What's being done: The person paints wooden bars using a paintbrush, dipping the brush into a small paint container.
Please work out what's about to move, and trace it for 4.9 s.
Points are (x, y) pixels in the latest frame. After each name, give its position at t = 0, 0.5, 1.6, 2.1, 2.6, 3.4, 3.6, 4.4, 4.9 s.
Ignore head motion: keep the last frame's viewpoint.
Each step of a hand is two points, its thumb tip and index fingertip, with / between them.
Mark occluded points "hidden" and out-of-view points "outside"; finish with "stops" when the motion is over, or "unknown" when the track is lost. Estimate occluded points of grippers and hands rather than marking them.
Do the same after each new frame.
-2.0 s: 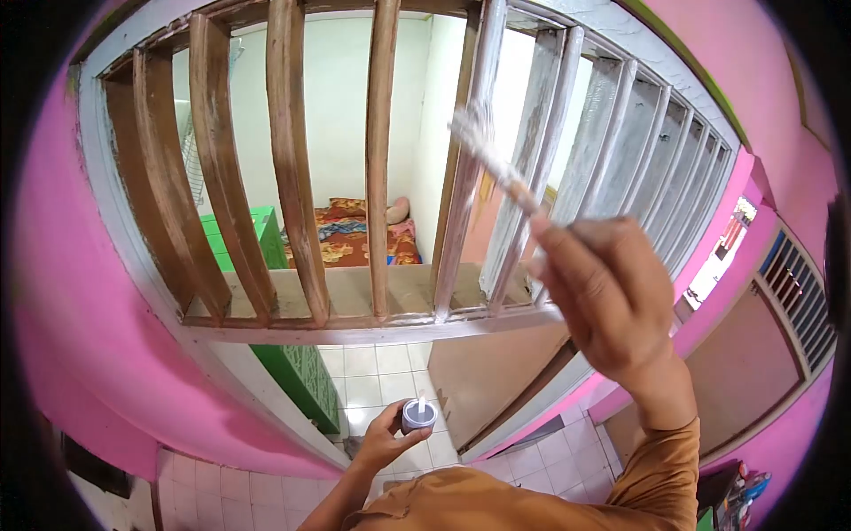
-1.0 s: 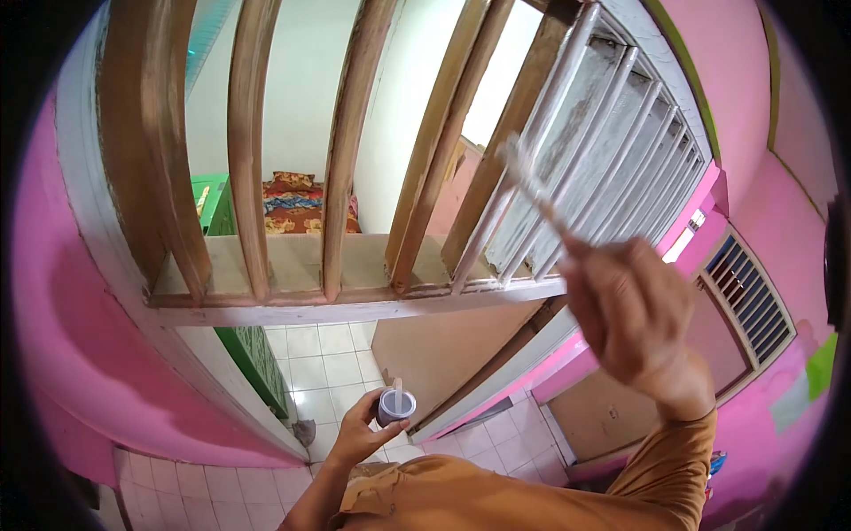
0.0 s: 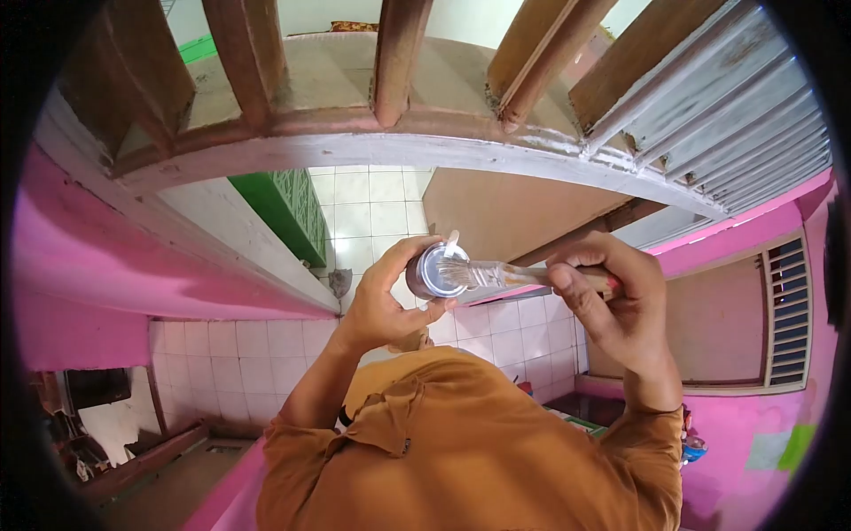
wooden-handled paintbrush: (521, 275) (482, 268) (521, 248) (580, 262) (815, 168) hidden hidden hidden hidden
small paint container: (439, 271) (434, 277) (438, 256) (465, 243) (451, 252) (423, 258) (425, 259) (421, 266) (420, 268)
left hand: (446, 303)/(439, 241) (444, 311)/(435, 246) (450, 289)/(436, 226) (471, 281)/(463, 212) (463, 289)/(450, 226) (435, 287)/(422, 233) (436, 292)/(423, 236) (432, 296)/(422, 243) (430, 298)/(422, 246)
right hand: (552, 279)/(559, 265) (492, 263)/(498, 254) (567, 229)/(550, 240) (632, 244)/(608, 256) unknown

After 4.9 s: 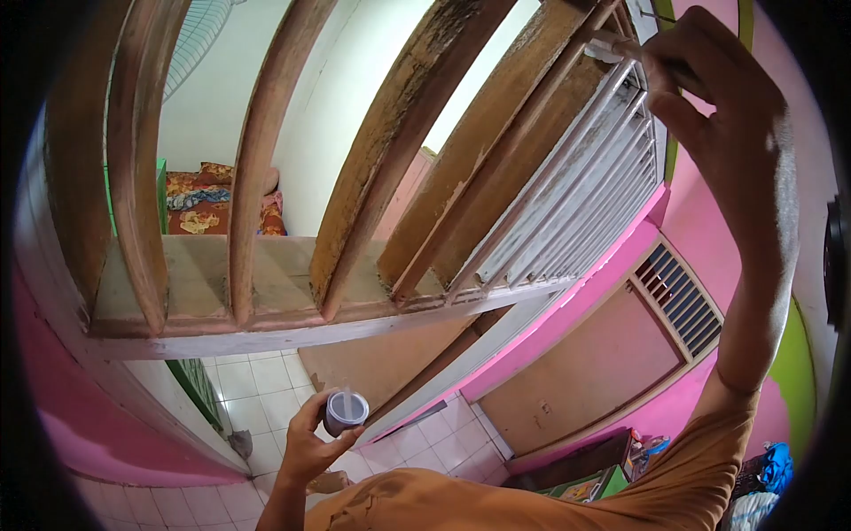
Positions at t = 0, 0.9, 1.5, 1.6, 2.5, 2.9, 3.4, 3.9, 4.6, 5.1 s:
wooden-handled paintbrush: (634, 53) (574, 139) (634, 90) (602, 124) (601, 111) (600, 79) (558, 149) (580, 147) (605, 163) (556, 157)
right hand: (658, 86)/(658, 79) (613, 129)/(607, 116) (658, 113)/(659, 100) (640, 153)/(635, 140) (643, 130)/(639, 114) (625, 96)/(606, 70) (598, 161)/(593, 149) (616, 167)/(608, 150) (616, 226)/(635, 187) (588, 184)/(585, 175)

